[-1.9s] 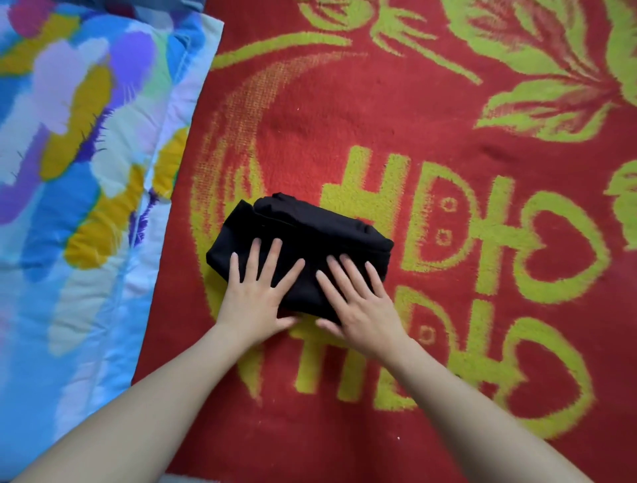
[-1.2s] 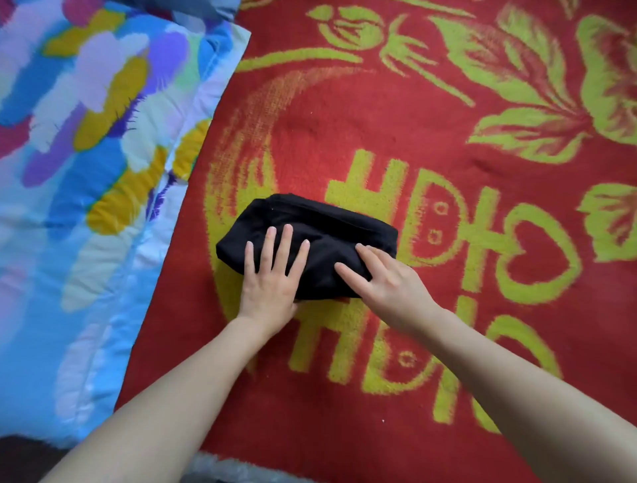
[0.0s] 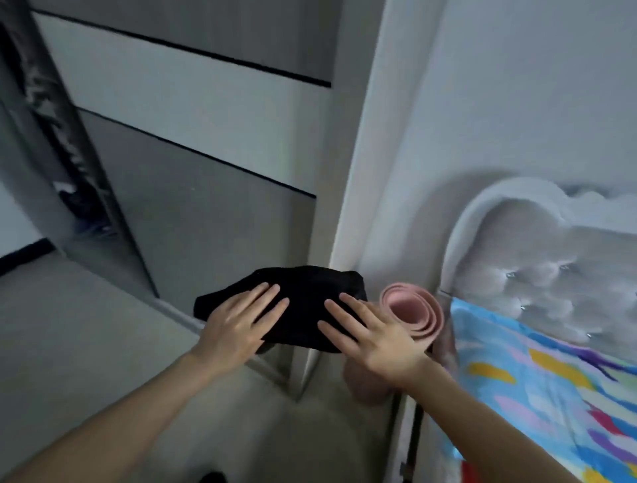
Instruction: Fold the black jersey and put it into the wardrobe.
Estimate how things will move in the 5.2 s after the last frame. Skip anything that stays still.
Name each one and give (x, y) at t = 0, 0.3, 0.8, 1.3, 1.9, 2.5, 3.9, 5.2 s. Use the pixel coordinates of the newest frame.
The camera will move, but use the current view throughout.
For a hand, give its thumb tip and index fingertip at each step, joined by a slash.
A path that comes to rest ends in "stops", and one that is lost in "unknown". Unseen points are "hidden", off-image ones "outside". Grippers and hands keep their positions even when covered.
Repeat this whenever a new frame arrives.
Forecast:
folded black jersey: (294, 306) (98, 227) (17, 178) outside outside (41, 4) (119, 50) (103, 46)
left hand: (262, 317)/(281, 300) (76, 279)/(87, 230) (3, 230)/(4, 186) outside outside (46, 41)/(38, 16) (87, 82)/(93, 79) (74, 83)/(83, 83)
right hand: (346, 322)/(326, 320) (150, 226)/(136, 227) (83, 172)/(57, 173) (20, 132)/outside outside outside (124, 32)/(131, 26) (79, 101)/(94, 91)

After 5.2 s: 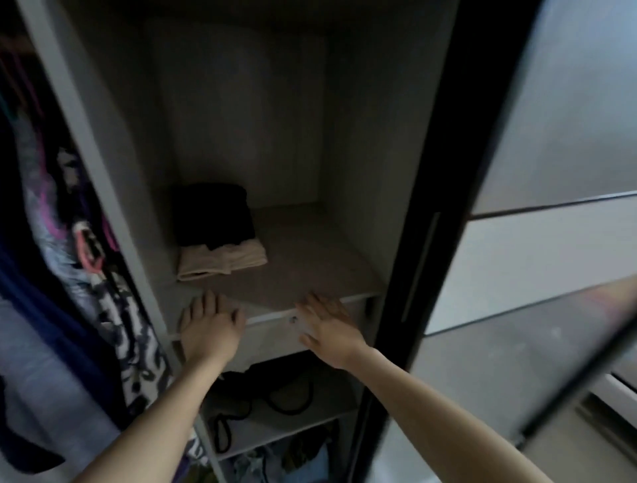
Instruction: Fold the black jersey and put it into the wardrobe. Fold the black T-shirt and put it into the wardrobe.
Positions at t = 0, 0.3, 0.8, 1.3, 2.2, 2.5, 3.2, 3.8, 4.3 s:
left hand: (239, 305)/(217, 296) (378, 445)/(340, 400) outside outside outside outside outside outside outside
right hand: (300, 329)/(296, 296) (438, 466)/(428, 421) outside outside outside outside outside outside outside

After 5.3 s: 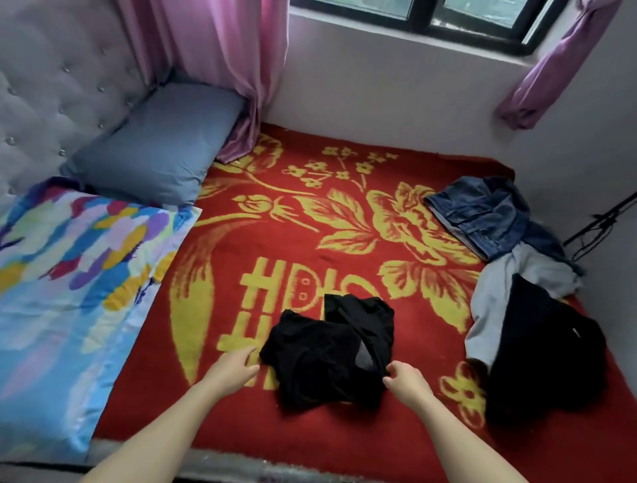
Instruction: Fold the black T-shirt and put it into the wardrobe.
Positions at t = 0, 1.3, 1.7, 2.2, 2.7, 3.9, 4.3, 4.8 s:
black T-shirt with gray square print: (328, 351) (328, 351) (347, 349) (357, 374) (363, 372) (322, 191) (323, 319) (327, 329)
left hand: (258, 363)/(254, 342) (347, 409)/(339, 365) (353, 436)/(343, 389) (335, 423)/(335, 374) (294, 395)/(304, 377) (204, 166)/(218, 167) (238, 436)/(256, 415) (269, 441)/(275, 416)
right hand: (386, 377)/(387, 366) (368, 348)/(374, 337) (436, 347)/(433, 347) (452, 415)/(448, 421) (478, 394)/(471, 404) (462, 186)/(463, 201) (444, 352)/(440, 353) (426, 387)/(421, 396)

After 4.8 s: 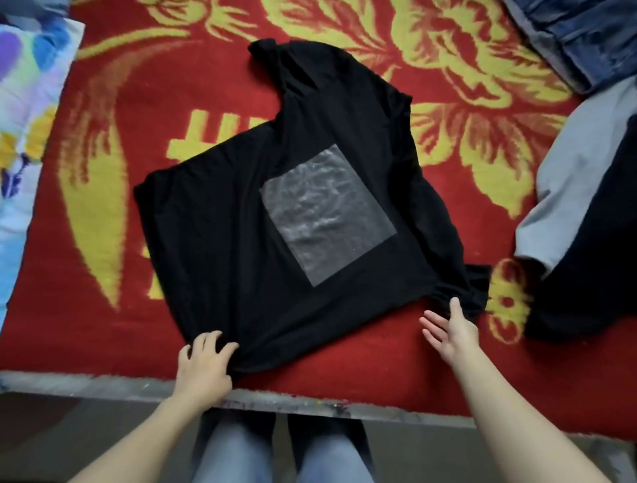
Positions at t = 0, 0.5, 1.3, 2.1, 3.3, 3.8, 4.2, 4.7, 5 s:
black T-shirt with gray square print: (309, 219) (309, 218) (308, 222) (313, 215) (315, 217) (302, 219) (312, 201) (330, 179) (338, 154)
left hand: (223, 368)/(235, 335) (227, 355)/(192, 354) (283, 262)/(255, 230) (293, 274)/(271, 242) (305, 304)/(301, 277) (283, 254)/(265, 259) (268, 141)/(258, 122) (289, 38)/(285, 49) (333, 48)/(339, 40)
right hand: (447, 299)/(438, 306) (328, 327)/(329, 326) (416, 231)/(449, 207) (460, 262)/(496, 268) (465, 172)/(516, 158) (395, 223)/(411, 204) (377, 177)/(395, 158) (379, 189)/(390, 171) (380, 187)/(392, 169)

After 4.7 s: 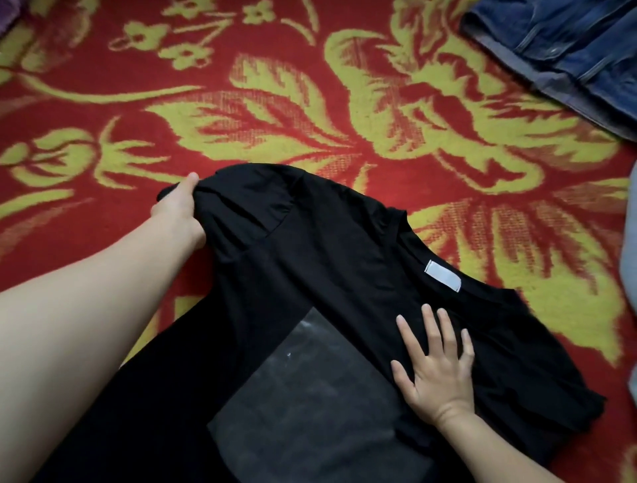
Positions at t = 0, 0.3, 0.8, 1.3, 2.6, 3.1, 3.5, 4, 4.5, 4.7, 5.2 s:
black T-shirt with gray square print: (314, 368) (315, 384) (301, 413) (300, 420) (280, 475) outside outside outside outside outside outside
left hand: (207, 173)/(207, 185) (267, 203)/(274, 186) (239, 337)/(232, 290) (298, 409)/(291, 351) (263, 331)/(261, 328) (225, 397)/(182, 357) (274, 448)/(266, 388) outside/(164, 447) (156, 424)/(167, 420) (141, 408)/(129, 402) (143, 437)/(105, 394)
right hand: (392, 358)/(400, 318) (393, 354)/(402, 314) (444, 357)/(451, 310) (542, 357)/(557, 345) outside outside outside/(494, 466) outside outside outside outside

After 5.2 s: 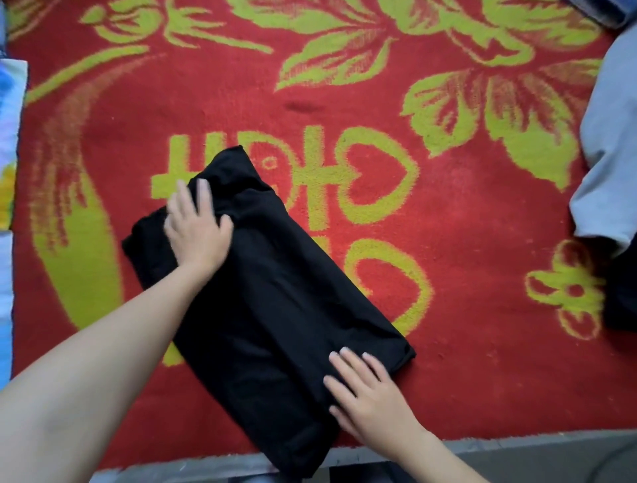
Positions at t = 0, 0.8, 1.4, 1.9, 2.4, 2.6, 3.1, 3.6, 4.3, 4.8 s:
black T-shirt with gray square print: (274, 309) (232, 312) (215, 332) (210, 343) (213, 336) (208, 329) (140, 316) (139, 265) (133, 264) outside
left hand: (224, 216)/(197, 184) (173, 328)/(173, 315) (118, 302)/(90, 295) (179, 328)/(149, 296) outside/(265, 463) outside/(267, 442) (100, 393)/(98, 361) (191, 345)/(160, 297) (143, 332)/(157, 297) outside
right hand: (330, 413)/(328, 388) (246, 449)/(246, 444) outside/(231, 471) outside/(309, 456) (341, 441)/(281, 429) (324, 411)/(289, 428) (197, 328)/(171, 313) (202, 313)/(171, 280) (202, 295)/(178, 284) outside

